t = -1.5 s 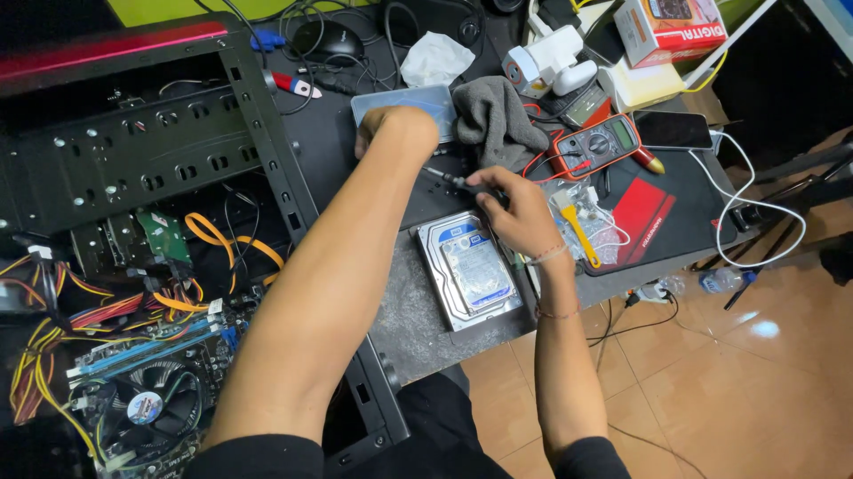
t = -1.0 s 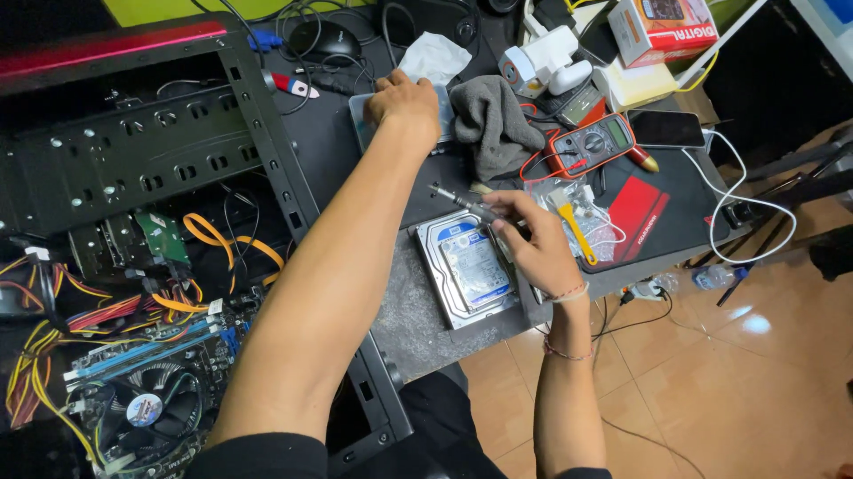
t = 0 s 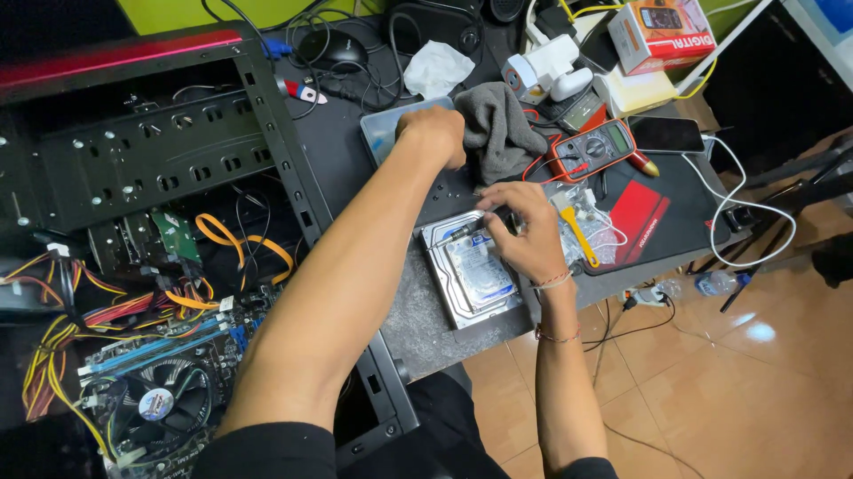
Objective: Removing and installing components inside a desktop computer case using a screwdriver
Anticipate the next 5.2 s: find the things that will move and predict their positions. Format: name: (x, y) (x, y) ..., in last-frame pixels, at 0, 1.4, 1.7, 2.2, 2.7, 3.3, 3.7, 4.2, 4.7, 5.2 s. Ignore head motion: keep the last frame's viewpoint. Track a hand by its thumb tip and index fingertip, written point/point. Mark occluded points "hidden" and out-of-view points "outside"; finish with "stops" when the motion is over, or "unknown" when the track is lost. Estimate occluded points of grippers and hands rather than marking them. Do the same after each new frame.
translucent blue plastic bit case: (407, 133) (334, 187) stops
left hand: (452, 156)/(446, 141) outside outside outside outside outside outside outside outside outside
right hand: (487, 215)/(479, 210) outside outside outside outside (5, 288)/outside (8, 286)/outside (9, 285)/outside stops

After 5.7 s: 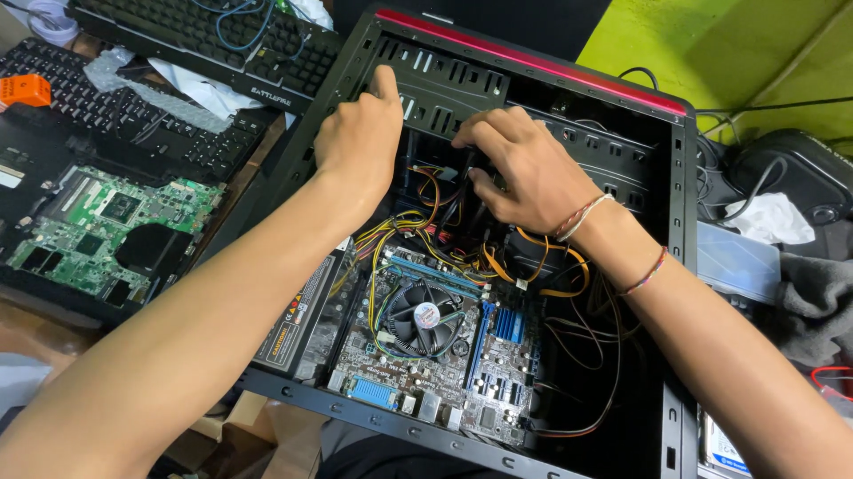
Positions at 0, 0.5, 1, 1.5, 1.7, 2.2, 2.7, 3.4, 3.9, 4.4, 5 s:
left hand: (361, 142)/(373, 93) (424, 144)/(380, 68) (419, 135)/(359, 64) (415, 148)/(370, 93) (409, 141)/(373, 93) (412, 141)/(378, 90) (405, 155)/(369, 82) (338, 150)/(372, 105) (325, 158)/(349, 129) (310, 151)/(354, 116) (365, 162)/(372, 145)
right hand: (477, 178)/(459, 148) (476, 178)/(458, 147) (477, 177)/(460, 146) (479, 176)/(461, 147) (478, 175)/(461, 147) (479, 177)/(460, 148) (479, 177)/(459, 150) (472, 174)/(454, 149) (425, 208)/(398, 160) (416, 195)/(407, 165) (487, 130)/(500, 130)

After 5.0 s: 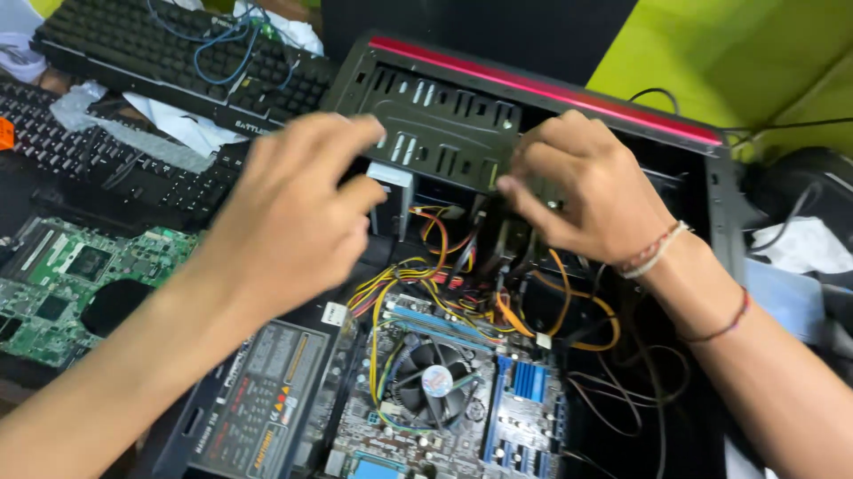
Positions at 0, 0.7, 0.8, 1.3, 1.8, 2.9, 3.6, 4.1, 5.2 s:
black SATA cable: hidden hidden hidden hidden hidden hidden (477, 232) (475, 236) (456, 248)
left hand: (358, 223)/(366, 203) (493, 223)/(464, 226) (488, 223)/(464, 224) (483, 227)/(461, 232) (486, 222)/(464, 237) (483, 222)/(464, 238) (476, 248)/(451, 245) (477, 252)/(454, 262) (463, 272)/(433, 282)
right hand: (501, 183)/(516, 182) (528, 194)/(532, 179) (528, 196)/(530, 180) (525, 199)/(502, 166) (524, 200)/(496, 166) (526, 201)/(498, 165) (529, 200)/(499, 165) (529, 201)/(500, 166) (531, 204)/(494, 169)

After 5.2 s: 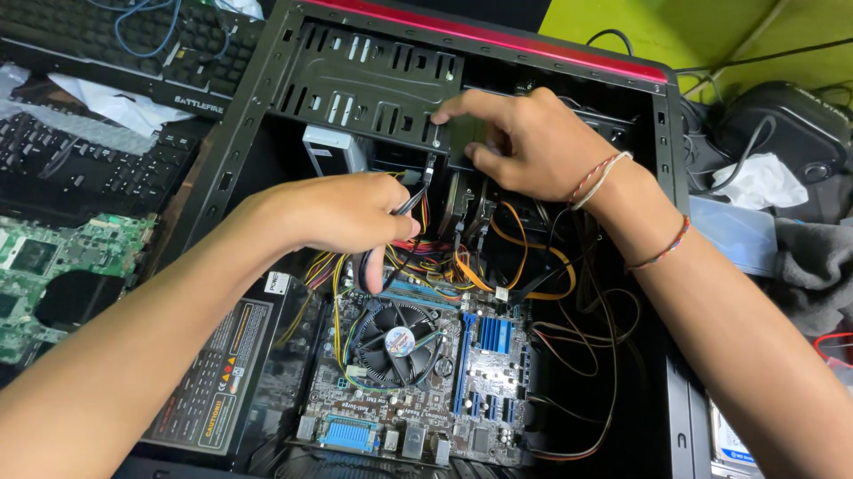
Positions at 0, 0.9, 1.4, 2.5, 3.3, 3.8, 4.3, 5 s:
black SATA cable: (404, 208) (417, 214) (429, 177) hidden hidden hidden hidden hidden
left hand: (413, 231)/(384, 244) (416, 281)/(389, 246) (440, 182)/(403, 200) (434, 181)/(408, 211) (431, 177)/(412, 185) (433, 174)/(417, 175) (441, 179)/(413, 178) (431, 177)/(414, 172)
right hand: (478, 157)/(437, 123) (479, 160)/(438, 126) (463, 157)/(439, 133) (452, 171)/(426, 140) stops

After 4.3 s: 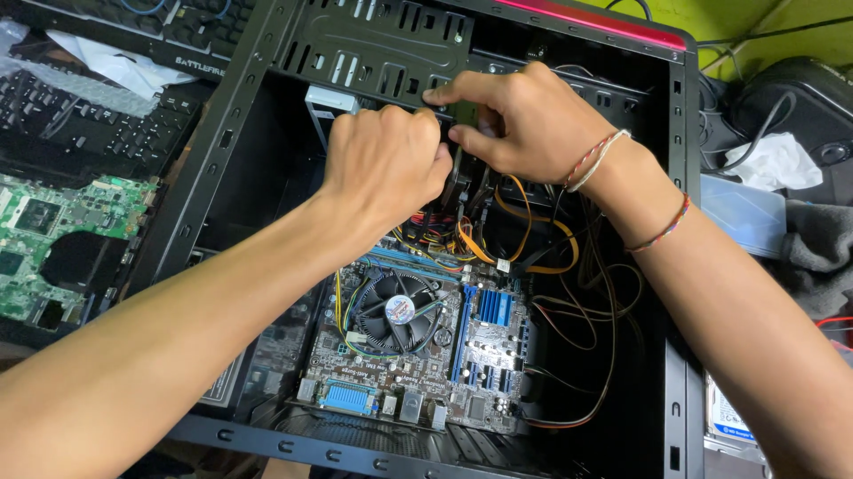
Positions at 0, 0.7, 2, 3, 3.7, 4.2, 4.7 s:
black SATA cable: hidden hidden (414, 242) (432, 135) hidden hidden hidden
left hand: (440, 144)/(412, 143) (430, 141)/(413, 136) (432, 170)/(415, 163) (435, 151)/(404, 164) (433, 165)/(409, 175) (400, 175)/(397, 143) (420, 161)/(404, 139)
right hand: (455, 135)/(428, 101) (457, 135)/(428, 102) (451, 136)/(423, 99) (453, 133)/(426, 99) (456, 131)/(431, 102) (455, 132)/(433, 105) (466, 115)/(453, 83)

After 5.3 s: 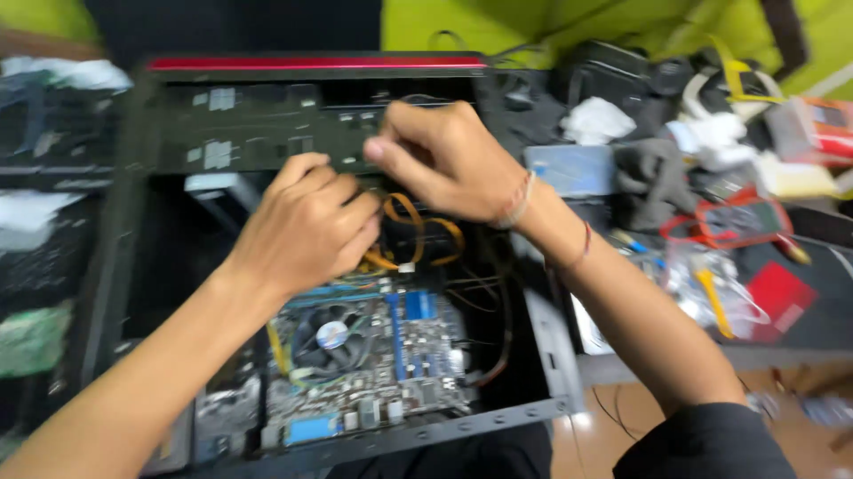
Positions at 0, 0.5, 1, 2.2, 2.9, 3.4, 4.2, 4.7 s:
dark gray precision screwdriver: hidden (639, 262) (639, 262) outside outside outside outside (255, 1)
left hand: (377, 215)/(363, 217) (614, 267)/(608, 253) (569, 266)/(568, 262) (298, 60)/(315, 84) (245, 21)/outside outside outside outside
right hand: (374, 150)/(397, 159) (672, 277)/(677, 268) (680, 301)/(678, 290) outside (285, 4)/outside (285, 47)/outside (342, 121)/(337, 125) (343, 122)/(337, 125)

